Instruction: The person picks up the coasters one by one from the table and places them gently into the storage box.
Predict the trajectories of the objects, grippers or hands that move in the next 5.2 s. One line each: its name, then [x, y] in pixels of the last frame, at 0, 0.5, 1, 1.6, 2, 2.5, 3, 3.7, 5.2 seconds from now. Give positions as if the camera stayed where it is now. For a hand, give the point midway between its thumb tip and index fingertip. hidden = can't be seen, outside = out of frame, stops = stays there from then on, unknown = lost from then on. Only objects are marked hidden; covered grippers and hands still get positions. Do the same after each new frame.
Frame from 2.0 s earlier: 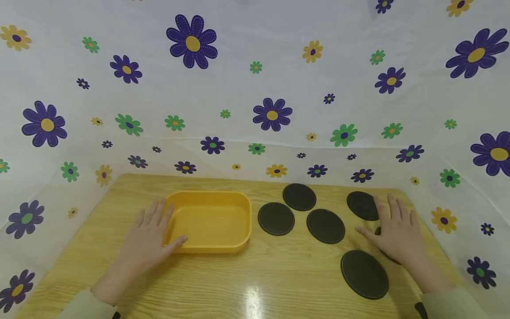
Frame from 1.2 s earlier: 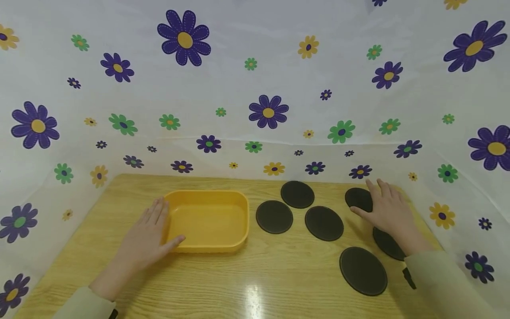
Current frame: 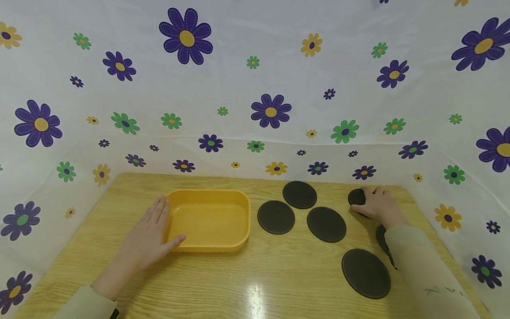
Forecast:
round black coaster: [363, 202] [364, 202] [359, 199] [329, 192] [305, 190] [270, 192] [236, 202] [220, 222] [223, 225]
right hand: [357, 196] [358, 196] [352, 192] [322, 189] [300, 189] [264, 191] [231, 201] [214, 221] [253, 198]

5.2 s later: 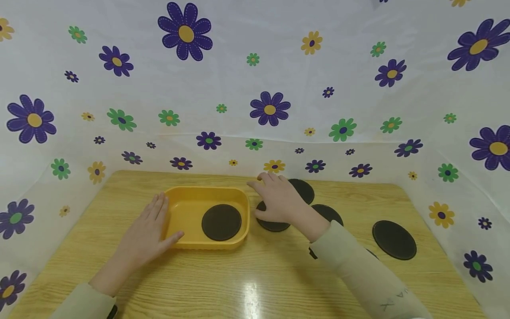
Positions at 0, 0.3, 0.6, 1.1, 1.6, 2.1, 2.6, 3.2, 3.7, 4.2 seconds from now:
round black coaster: [273, 216] [273, 216] [274, 216] [273, 214] [273, 214] [270, 201] [251, 196] [223, 209] [220, 220] [220, 222]
right hand: [252, 196] [259, 199] [261, 207] [263, 212] [263, 213] [263, 198] [244, 194] [216, 208] [211, 218] [211, 217]

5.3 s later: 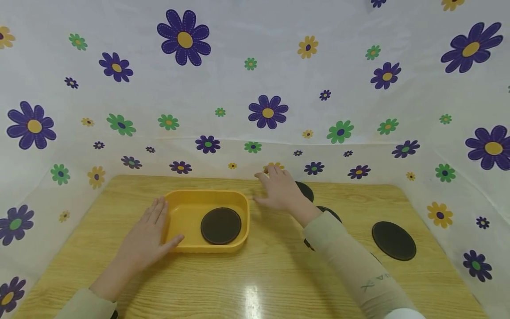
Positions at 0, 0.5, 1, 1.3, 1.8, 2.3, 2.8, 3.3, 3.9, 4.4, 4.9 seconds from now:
round black coaster: [301, 192] [301, 192] [295, 193] [295, 193] [294, 193] [292, 194] [282, 190] [264, 189] [238, 199] [223, 213] [220, 224]
right hand: [257, 185] [273, 187] [282, 189] [285, 191] [285, 190] [283, 191] [273, 187] [256, 188] [231, 199] [215, 215] [211, 223]

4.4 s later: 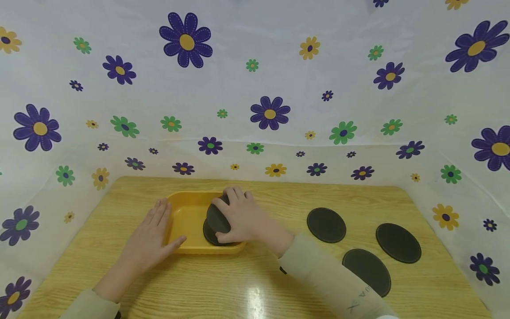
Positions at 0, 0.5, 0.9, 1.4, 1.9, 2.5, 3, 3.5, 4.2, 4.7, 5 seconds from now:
round black coaster: [226, 214] [222, 225] stops
right hand: [217, 216] [214, 224] [215, 226] [215, 221] [230, 219] [265, 213] [293, 205] [309, 211] [312, 218] [311, 217] [310, 214]

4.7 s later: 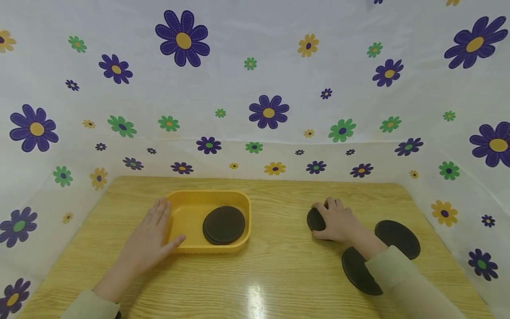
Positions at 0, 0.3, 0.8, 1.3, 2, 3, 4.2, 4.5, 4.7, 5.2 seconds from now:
round black coaster: [325, 222] [324, 218] [308, 205] [280, 193] [243, 196] [223, 220] [222, 224] stops
right hand: [311, 218] [311, 215] [299, 202] [270, 193] [234, 196] [214, 219] [214, 221] [224, 216] [232, 217] [264, 225]

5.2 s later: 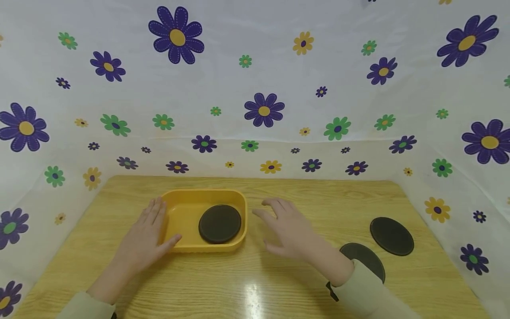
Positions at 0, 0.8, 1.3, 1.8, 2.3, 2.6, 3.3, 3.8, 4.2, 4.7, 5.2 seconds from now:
round black coaster: [363, 264] [363, 264] [363, 264] [360, 266] [361, 266] [362, 266] [341, 245] [313, 228] [288, 215] [261, 208] [240, 209]
right hand: [260, 223] [312, 241] [332, 248] [340, 256] [341, 258] [341, 258] [324, 236] [299, 223] [274, 213] [249, 208] [230, 209]

